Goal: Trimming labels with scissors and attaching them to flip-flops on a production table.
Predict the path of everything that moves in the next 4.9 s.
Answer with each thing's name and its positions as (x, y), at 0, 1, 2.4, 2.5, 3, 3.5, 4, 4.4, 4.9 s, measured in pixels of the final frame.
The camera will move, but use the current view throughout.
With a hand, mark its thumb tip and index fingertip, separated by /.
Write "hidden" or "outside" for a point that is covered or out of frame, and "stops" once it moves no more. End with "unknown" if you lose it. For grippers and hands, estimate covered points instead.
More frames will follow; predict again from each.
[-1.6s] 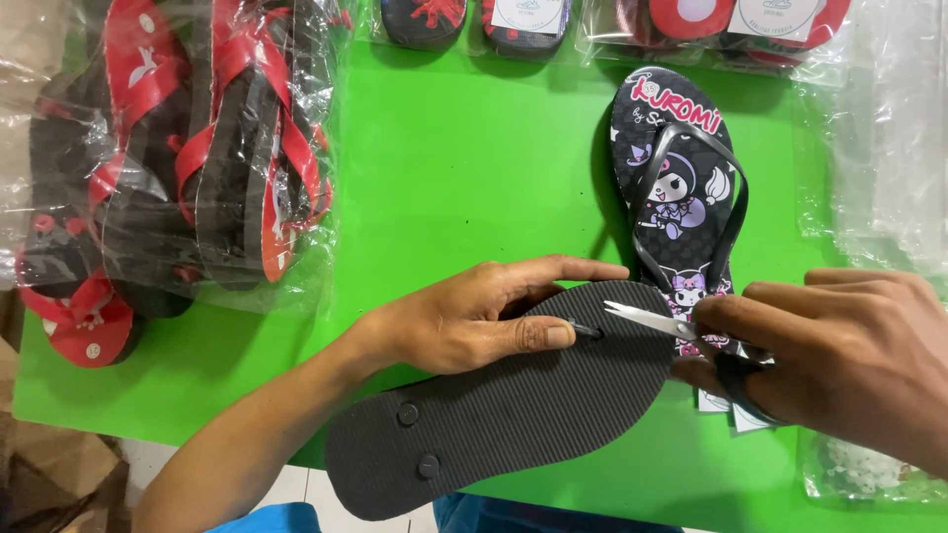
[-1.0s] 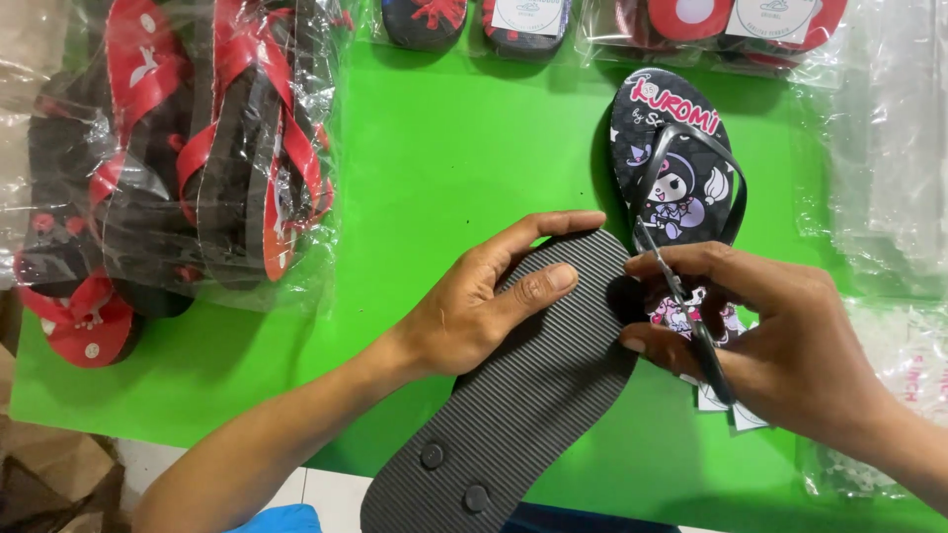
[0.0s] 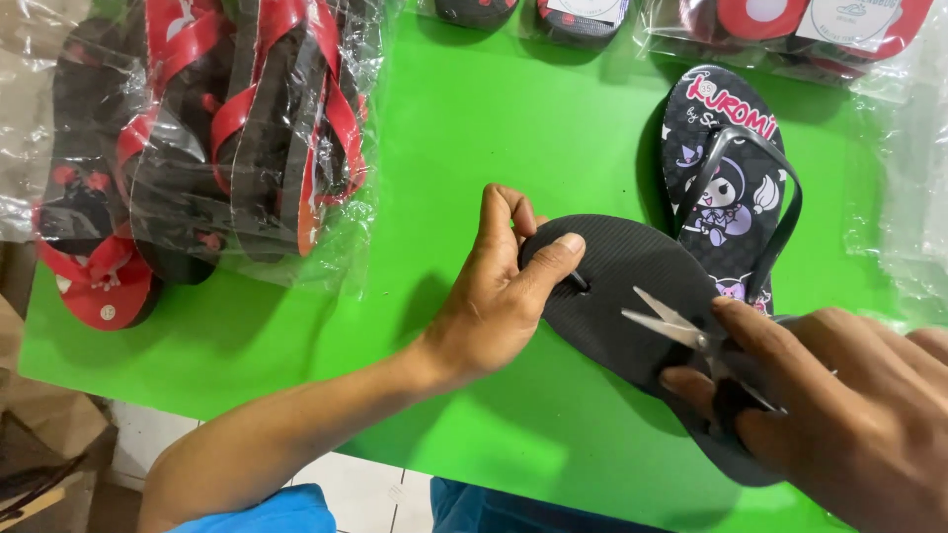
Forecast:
black Kuromi flip-flop (left foot): (652, 343) (650, 351) (629, 368) stops
black-handled scissors: (711, 352) (699, 341) (625, 348) (618, 351) (628, 346) stops
left hand: (571, 243)/(531, 236) (571, 250)/(580, 246) (558, 255)/(544, 265) stops
right hand: (680, 373)/(728, 312) (731, 399)/(705, 318) (647, 415)/(638, 342) (640, 411)/(637, 344) (652, 414)/(646, 343) (648, 406)/(645, 338) (640, 411)/(636, 351) (655, 412)/(643, 343) (655, 414)/(645, 342)

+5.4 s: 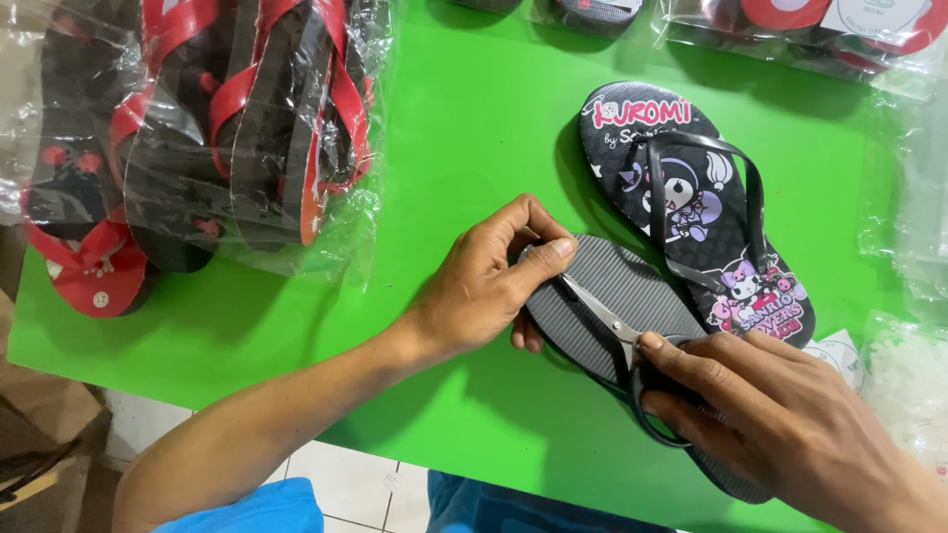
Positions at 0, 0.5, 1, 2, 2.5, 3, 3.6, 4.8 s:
black-handled scissors: (633, 342) (632, 340) (635, 337) (629, 339) (638, 335) (639, 334) (639, 336) (649, 329)
left hand: (572, 244)/(558, 255) (572, 247)/(560, 255) (572, 247)/(559, 255) (573, 249)/(558, 256) (574, 246)/(561, 257) (575, 249)/(562, 257) (576, 247)/(562, 255) (582, 262)/(580, 255)
right hand: (657, 409)/(643, 337) (658, 403)/(644, 338) (662, 406)/(654, 338) (651, 401)/(640, 340) (663, 401)/(654, 341) (665, 403)/(652, 345) (664, 405)/(651, 342) (666, 388)/(656, 335)

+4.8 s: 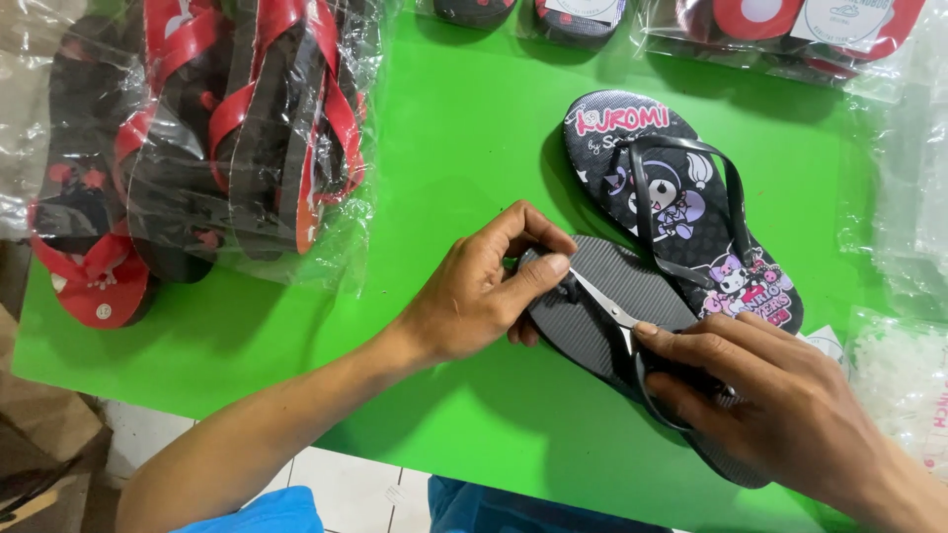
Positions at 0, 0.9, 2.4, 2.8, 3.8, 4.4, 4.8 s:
black Kuromi flip-flop (left foot): (646, 357) (660, 341) (641, 341) (647, 347) (649, 343) (630, 309) (633, 299)
black-handled scissors: (633, 327) (660, 338) (673, 325) (676, 326) (666, 332) (731, 306) (739, 321)
left hand: (564, 263)/(563, 257) (596, 301)/(604, 277) (572, 294)/(580, 269) (576, 296)/(585, 275) (582, 290)/(588, 271) (552, 264)/(548, 198) (553, 270)/(542, 215)
right hand: (650, 384)/(639, 333) (689, 400)/(665, 325) (698, 379)/(680, 316) (707, 376)/(682, 316) (694, 377)/(675, 326) (726, 357)/(737, 283) (717, 374)/(719, 295)

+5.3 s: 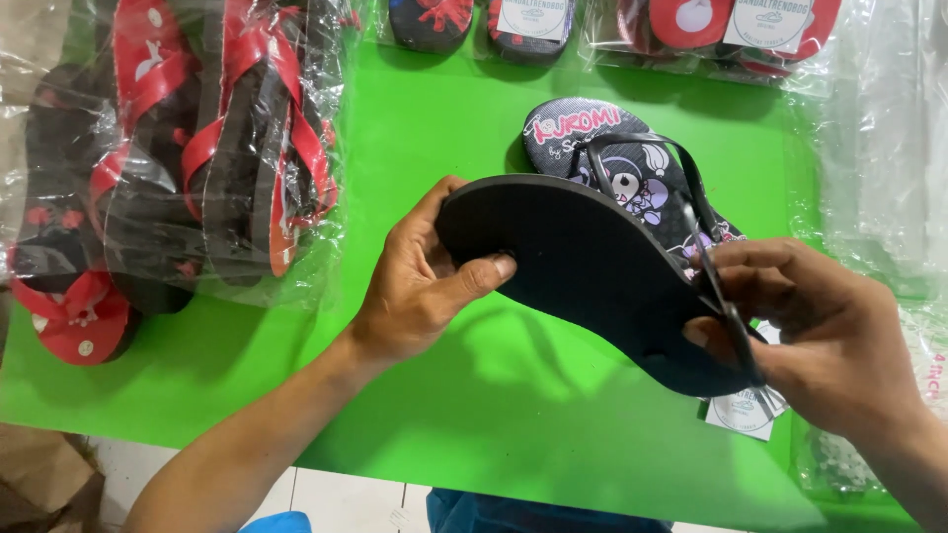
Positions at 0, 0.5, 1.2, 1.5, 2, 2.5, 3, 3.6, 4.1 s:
black Kuromi flip-flop (left foot): (595, 281) (565, 250) (533, 198) (522, 197) (459, 127) (488, 183) (489, 190) (509, 240) (497, 228)
black Kuromi flip-flop (right foot): (646, 204) (646, 204) (646, 204) (646, 204) (646, 204) (663, 182) (714, 196) (759, 193) (743, 236)
black-handled scissors: (718, 296) (744, 284) (688, 293) (664, 296) (713, 251) (716, 224) (828, 264) (895, 243) (859, 259)
left hand: (509, 262)/(497, 215) (485, 247)/(451, 213) (584, 323)/(545, 262) (574, 327)/(539, 242) (459, 246)/(438, 183) (514, 252)/(521, 194) (601, 298)/(567, 262) (592, 244)/(547, 154) (669, 190)/(632, 89)
right hand: (695, 348)/(703, 264) (704, 337)/(705, 256) (643, 335)/(663, 256) (616, 324)/(646, 268) (688, 301)/(733, 213) (705, 270)/(741, 186) (779, 306)/(814, 203) (858, 279)/(740, 217) (858, 277)/(699, 278)

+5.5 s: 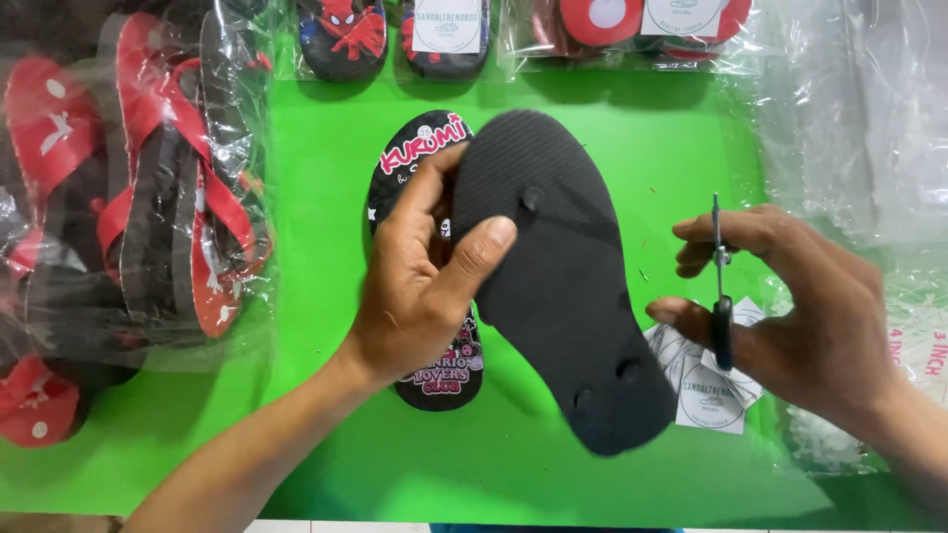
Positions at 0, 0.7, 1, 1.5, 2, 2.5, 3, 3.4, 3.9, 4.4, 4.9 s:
black Kuromi flip-flop (right foot): (560, 281) (547, 348) (542, 352) (546, 358) (547, 362) (555, 365) (588, 374) (576, 386) (529, 394) (472, 418) (613, 463)
black-handled scissors: (721, 281) (657, 312) (660, 313) (663, 318) (662, 316) (667, 318) (708, 269) (675, 279) (687, 198) (656, 217) (757, 242)
left hand: (504, 225)/(498, 160) (561, 312)/(536, 228) (558, 309)/(533, 237) (561, 311)/(539, 234) (561, 311)/(540, 235) (566, 314)/(541, 235) (592, 329)/(582, 276) (580, 323)/(584, 279) (490, 287)/(512, 251) (450, 213)/(490, 276) (587, 220)/(607, 299)
right hand: (658, 323)/(690, 237) (667, 370)/(652, 283) (699, 361)/(664, 282) (670, 366)/(661, 292) (701, 343)/(673, 291) (710, 340)/(677, 286) (647, 323)/(633, 240) (609, 322)/(605, 256) (647, 251)/(634, 184) (635, 260)/(623, 240) (634, 367)/(621, 372)

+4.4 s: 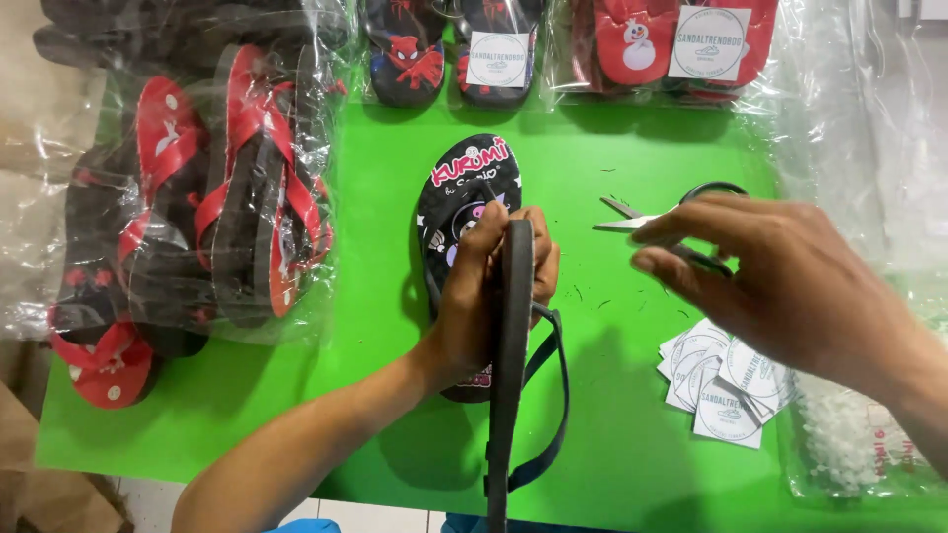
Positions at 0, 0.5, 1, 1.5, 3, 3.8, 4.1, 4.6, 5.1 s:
black Kuromi flip-flop (right foot): (511, 378) (625, 388) (646, 377) (644, 395) (686, 334) (648, 338) (615, 290) (592, 251) (620, 216)
black-handled scissors: (674, 227) (748, 222) stops
left hand: (500, 210)/(527, 270) (618, 207)/(630, 283) (657, 169)/(653, 241) (727, 236)/(690, 281) (699, 293)/(632, 256) (632, 244)/(631, 195) (628, 273)/(670, 162) (538, 191)/(558, 161) (589, 281)/(557, 190)
right hand: (655, 266)/(644, 251) (652, 346)/(640, 355) (709, 298)/(676, 358) (673, 371)/(676, 394) (715, 244)/(668, 252) (706, 213)/(707, 290) (713, 252)/(671, 242) (639, 328)/(678, 215) (662, 249)/(691, 202)

